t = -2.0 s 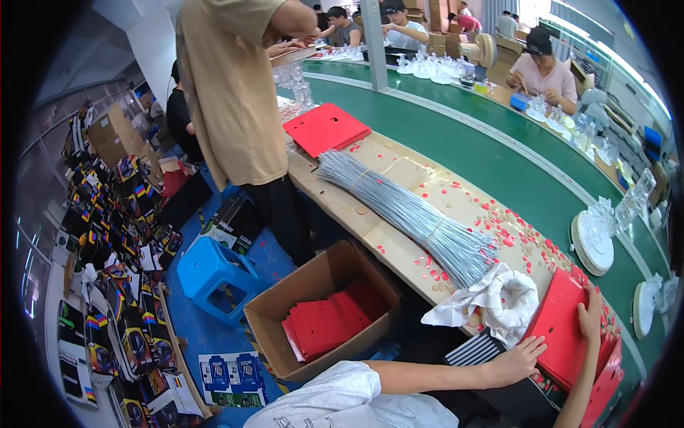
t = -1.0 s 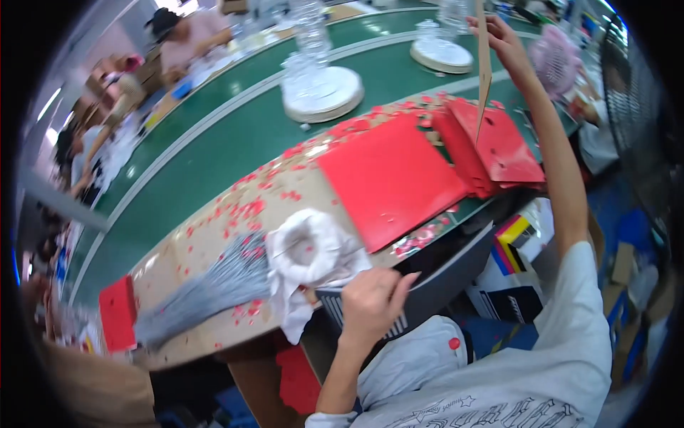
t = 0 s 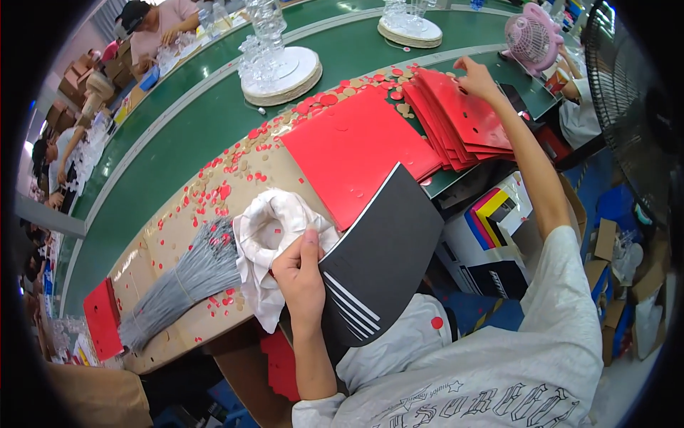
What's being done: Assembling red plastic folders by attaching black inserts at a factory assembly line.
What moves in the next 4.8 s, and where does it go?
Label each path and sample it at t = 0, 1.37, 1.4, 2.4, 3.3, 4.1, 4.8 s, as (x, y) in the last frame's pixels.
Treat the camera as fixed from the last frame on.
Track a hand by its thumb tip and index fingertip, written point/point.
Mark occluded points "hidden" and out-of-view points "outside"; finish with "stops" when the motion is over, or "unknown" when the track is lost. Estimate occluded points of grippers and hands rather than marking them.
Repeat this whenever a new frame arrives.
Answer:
black adhesive strip sheet: (376, 260) (379, 243) (379, 243) (396, 240) stops
red folder sheet: (358, 152) (358, 152) (358, 152) (358, 152) (358, 152) (341, 157) (344, 146)
left hand: (304, 230)/(312, 262) (336, 218)/(339, 245) (336, 218)/(339, 245) (399, 249)/(381, 249) (384, 227)/(368, 229) stops
right hand: (450, 77)/(449, 66) (405, 306)/(397, 293) (406, 307)/(395, 293) (353, 175)/(354, 168) (340, 180)/(336, 171) (335, 143)/(327, 115) (334, 105)/(323, 93)

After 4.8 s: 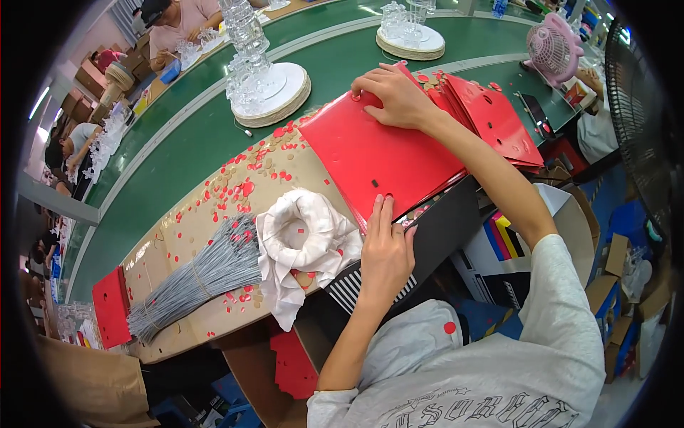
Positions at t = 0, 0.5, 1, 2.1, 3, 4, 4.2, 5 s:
black adhesive strip sheet: (427, 238) (433, 260) (429, 264) (419, 238) (418, 245) (418, 271) (420, 240) (420, 240)
red folder sheet: (379, 148) (430, 77) (478, 121) (503, 136) stops
left hand: (409, 229)/(397, 229) (418, 262)/(405, 263) (383, 262)/(380, 268) (367, 242)/(373, 260) (381, 244)/(371, 271) (399, 253)/(390, 259) (399, 232)/(387, 234) (396, 220)/(385, 220)
right hand: (368, 106)/(357, 93) (446, 17)/outside (482, 96)/(476, 85) (406, 268)/(397, 255) (401, 267)/(399, 257) (411, 216)/(411, 207) (382, 169)/(383, 164) (367, 173)/(370, 168)

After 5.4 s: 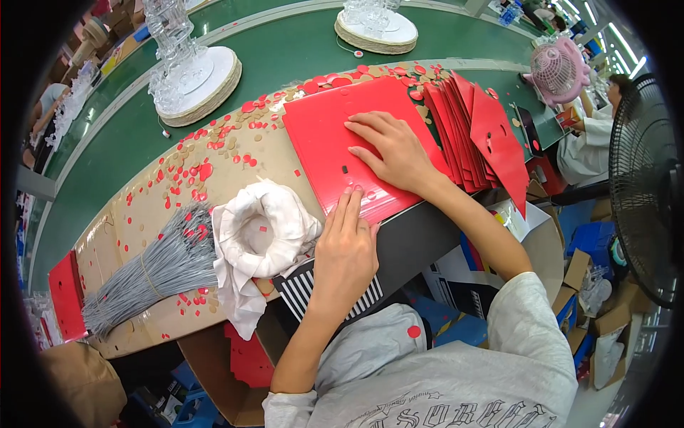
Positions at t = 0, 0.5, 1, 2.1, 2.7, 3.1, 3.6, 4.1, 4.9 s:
black adhesive strip sheet: (395, 248) (395, 248) (395, 248) (395, 248) (395, 248) (406, 282) (401, 275) (391, 271) (383, 273)
red folder sheet: (361, 150) (361, 150) (359, 148) (367, 134) (380, 127) (459, 49) (475, 140) (478, 143) (489, 147)
left hand: (373, 225)/(360, 222) (376, 227)/(362, 219) (377, 227)/(364, 220) (372, 223)/(361, 219) (367, 221)/(358, 220) (351, 281)/(353, 284) (343, 264)/(344, 268) (334, 259)/(340, 263) (325, 260)/(330, 266)
right hand: (354, 147)/(351, 122) (356, 136)/(355, 105) (353, 121)/(350, 93) (364, 84)/(364, 55) (371, 79)/(359, 47) (506, 10)/outside (490, 115)/(484, 102) (490, 122)/(488, 107) (503, 125)/(492, 105)

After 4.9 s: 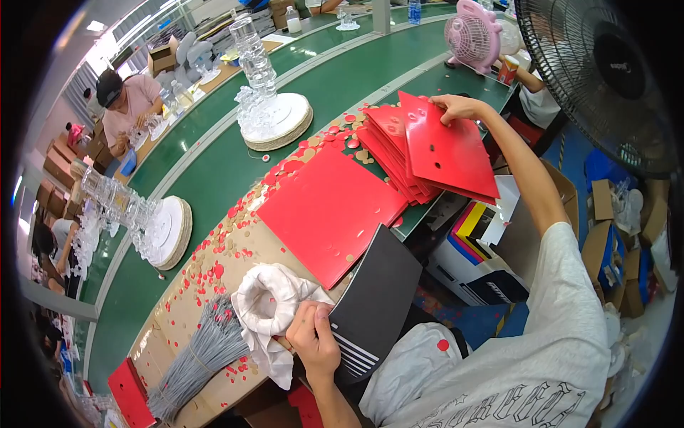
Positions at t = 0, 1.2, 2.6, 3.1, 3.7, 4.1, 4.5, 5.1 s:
black adhesive strip sheet: (374, 303) (355, 320) (373, 310) (382, 286) stops
red folder sheet: (447, 148) (431, 136) stops
left hand: (319, 307)/(328, 311) (296, 311)/(308, 327) (350, 296)/(343, 305) (358, 272)/(347, 274) (362, 271)/(348, 273) (360, 270)/(350, 275) (361, 271)/(351, 270) (364, 269)/(351, 267)
right hand: (444, 123)/(429, 110) (379, 247)/(350, 238) (340, 258)/(338, 251) (324, 234)/(326, 230) (322, 216)/(310, 195) (322, 213)/(310, 189) (318, 201)/(302, 179) (317, 177)/(303, 160)

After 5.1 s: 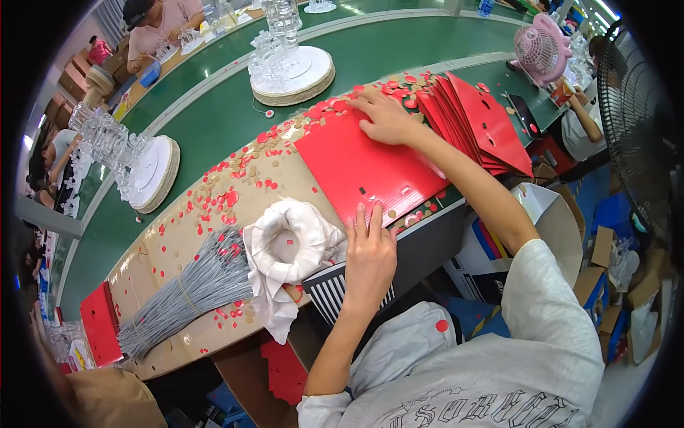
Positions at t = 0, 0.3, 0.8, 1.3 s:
black adhesive strip sheet: (406, 251) (406, 251) (406, 251) (419, 283)
red folder sheet: (369, 169) (374, 157) (383, 129) (513, 64)
left hand: (391, 232)/(376, 226) (397, 231)/(380, 228) (403, 239)/(389, 239) (421, 266)/(399, 277)
right hand: (361, 126)/(349, 106) (358, 119)/(354, 91) (394, 64)/(378, 34) (518, 36)/(509, 24)

